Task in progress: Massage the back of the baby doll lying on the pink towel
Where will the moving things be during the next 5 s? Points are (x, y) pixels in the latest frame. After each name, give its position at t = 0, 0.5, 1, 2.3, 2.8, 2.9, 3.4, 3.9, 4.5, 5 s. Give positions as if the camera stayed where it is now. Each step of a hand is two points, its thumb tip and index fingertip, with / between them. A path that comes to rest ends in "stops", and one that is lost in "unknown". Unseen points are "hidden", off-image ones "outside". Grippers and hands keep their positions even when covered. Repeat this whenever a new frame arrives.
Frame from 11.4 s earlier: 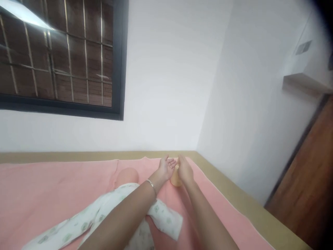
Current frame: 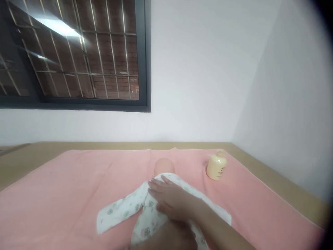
right hand: (157, 207)/(147, 194) (159, 206)/(148, 195) (163, 211)/(153, 202) (164, 192)/(157, 185) (161, 200)/(154, 186) (166, 203)/(162, 182) (156, 205)/(147, 202) (157, 203)/(150, 193) stops

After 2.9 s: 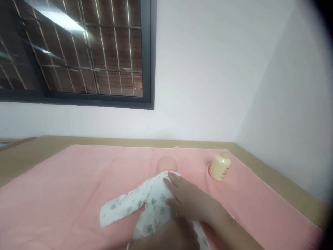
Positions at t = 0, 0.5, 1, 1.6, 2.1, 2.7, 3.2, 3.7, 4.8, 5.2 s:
right hand: (168, 200)/(164, 179) (158, 202)/(149, 199) (159, 200)/(152, 189) (159, 199)/(152, 189) (160, 199)/(153, 189) (161, 192)/(155, 185) (170, 183)/(174, 173) (169, 172)/(175, 180) (172, 176)/(175, 184) (171, 176)/(174, 183)

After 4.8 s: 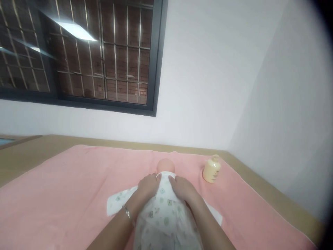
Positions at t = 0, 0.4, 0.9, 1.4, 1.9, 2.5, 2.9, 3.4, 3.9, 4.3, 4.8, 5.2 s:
left hand: (160, 173)/(158, 181) (159, 176)/(158, 179) (162, 176)/(158, 176) (163, 177)/(158, 177) stops

